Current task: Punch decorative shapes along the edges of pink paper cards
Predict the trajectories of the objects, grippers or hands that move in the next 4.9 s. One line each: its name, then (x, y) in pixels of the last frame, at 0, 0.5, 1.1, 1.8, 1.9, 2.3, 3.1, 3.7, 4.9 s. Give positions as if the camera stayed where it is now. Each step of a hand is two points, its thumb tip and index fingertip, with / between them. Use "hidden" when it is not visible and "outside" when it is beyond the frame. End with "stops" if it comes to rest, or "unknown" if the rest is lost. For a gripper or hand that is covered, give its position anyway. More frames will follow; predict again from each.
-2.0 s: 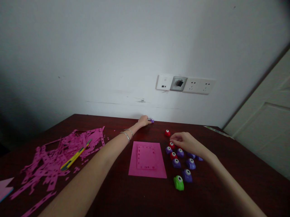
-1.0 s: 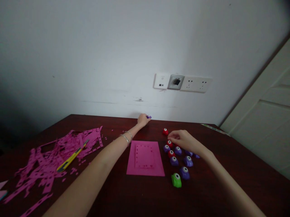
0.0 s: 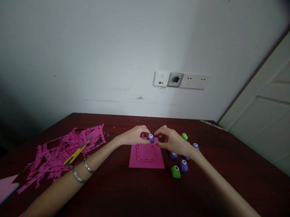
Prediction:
purple craft punch: (151, 138) (153, 139) (160, 143) (160, 139) (159, 139) (158, 139) (158, 140) (156, 142) (154, 148)
small pink card with punched border: (146, 153) (146, 153) (145, 151) (147, 143) (147, 143) (147, 143) (147, 143) (147, 144) (147, 151)
left hand: (150, 142)/(152, 139) (151, 144)/(153, 139) (142, 147)/(139, 142) (141, 135)/(142, 136) (141, 135)/(142, 136) (142, 135)/(142, 135) (141, 136)/(142, 136) (142, 137)/(142, 137) (144, 144)/(141, 138)
right hand: (158, 143)/(155, 137) (157, 144)/(155, 140) (164, 146)/(164, 144) (161, 142)/(163, 142) (160, 142)/(162, 141) (160, 142)/(162, 141) (159, 143)/(161, 141) (158, 146)/(158, 143) (158, 142)/(160, 144)

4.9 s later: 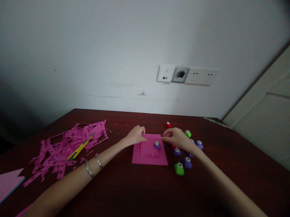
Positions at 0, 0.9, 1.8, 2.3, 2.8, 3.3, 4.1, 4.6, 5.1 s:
purple craft punch: (157, 145) (156, 145) (156, 146) (157, 147) (157, 147) (156, 146) (165, 138) (164, 130) (164, 131)
left hand: (147, 140)/(144, 135) (151, 138)/(149, 144) (162, 142)/(152, 149) (161, 143)/(152, 147) (160, 139)/(151, 143) (151, 153)/(149, 145) stops
right hand: (161, 139)/(163, 141) (153, 140)/(164, 154) (154, 141)/(162, 151) (153, 143)/(160, 154) (154, 142)/(166, 154) (160, 147)/(160, 143) (167, 140)/(166, 138) (165, 131)/(167, 131) unknown

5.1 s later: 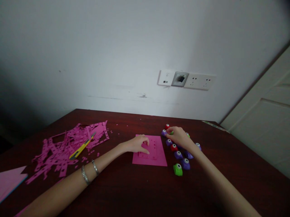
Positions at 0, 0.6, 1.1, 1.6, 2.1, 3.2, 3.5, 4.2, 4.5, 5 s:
small pink card with punched border: (149, 149) (148, 149) (152, 148) (153, 145) (153, 144) (156, 139) (156, 139) (156, 145) (155, 147) (156, 148)
left hand: (150, 155)/(148, 147) (144, 144)/(141, 138) (146, 140)/(144, 138) (148, 137)/(146, 134) (148, 134)/(148, 134) (148, 134)/(147, 135) (146, 133)/(147, 134) (153, 138)/(153, 139) (154, 139)/(155, 141) (154, 141)/(154, 142)

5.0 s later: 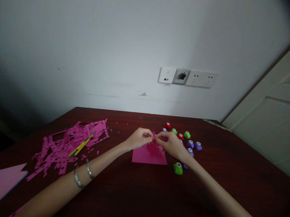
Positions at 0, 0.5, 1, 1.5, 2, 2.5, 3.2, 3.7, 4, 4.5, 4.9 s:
small pink card with punched border: (155, 146) (155, 147) (154, 148) (154, 150) (163, 135) (159, 134) (160, 135) (159, 135) (153, 138) stops
left hand: (154, 139)/(154, 140) (153, 139)/(155, 140) (153, 139)/(154, 140) (152, 139)/(154, 141) (127, 135)/(128, 135) (145, 135)/(150, 134) (149, 136)/(150, 137) (151, 136)/(150, 139) (150, 138)/(151, 141) (152, 140)/(152, 144) (150, 141)/(152, 144)
right hand: (156, 140)/(155, 144) (157, 139)/(155, 142) (156, 140)/(154, 144) (155, 141)/(154, 146) (170, 130)/(168, 134) (169, 129)/(169, 133) (167, 128)/(166, 130) (167, 128)/(165, 127) (154, 139)/(155, 141) (156, 140)/(155, 144) (154, 141)/(154, 145)

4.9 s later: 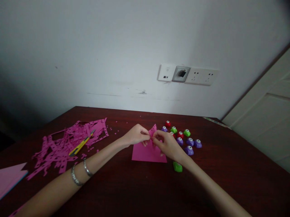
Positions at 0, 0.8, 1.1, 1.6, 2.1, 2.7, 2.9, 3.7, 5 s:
small pink card with punched border: (153, 136) (155, 129) (153, 125) (155, 119) (151, 120) (152, 122) (154, 125) (151, 134) (152, 143)
left hand: (149, 139)/(151, 143) (146, 127)/(147, 128) (143, 123)/(144, 124) (147, 125)/(147, 128) (154, 132)/(155, 131) (155, 133)/(155, 134) (154, 135)/(154, 136) unknown
right hand: (153, 139)/(154, 143) (131, 167)/(128, 166) (140, 157)/(139, 156) (159, 128)/(158, 129) (159, 133)/(153, 133) (158, 135)/(156, 142) (158, 136)/(157, 143) (164, 136)/(164, 142) (156, 141)/(156, 146)

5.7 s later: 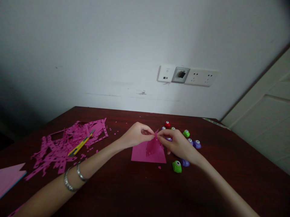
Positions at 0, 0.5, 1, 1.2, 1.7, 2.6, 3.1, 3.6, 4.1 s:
small pink card with punched border: (153, 145) (152, 146) (155, 147) (152, 142) (157, 140) (150, 120) (153, 119) (154, 125) (148, 138)
left hand: (154, 138)/(156, 137) (153, 141)/(156, 142) (152, 143)/(153, 144) (142, 136)/(142, 137) (105, 117)/(102, 117) (144, 122)/(145, 122) (146, 124)/(147, 124) (145, 126)/(145, 126) (140, 137)/(139, 138)
right hand: (158, 138)/(156, 142) (158, 141)/(157, 148) (160, 143)/(159, 148) (162, 137)/(160, 141) (165, 134)/(160, 135) (169, 127)/(163, 120) (160, 129)/(159, 131) (163, 132)/(165, 135) (172, 133)/(172, 127)

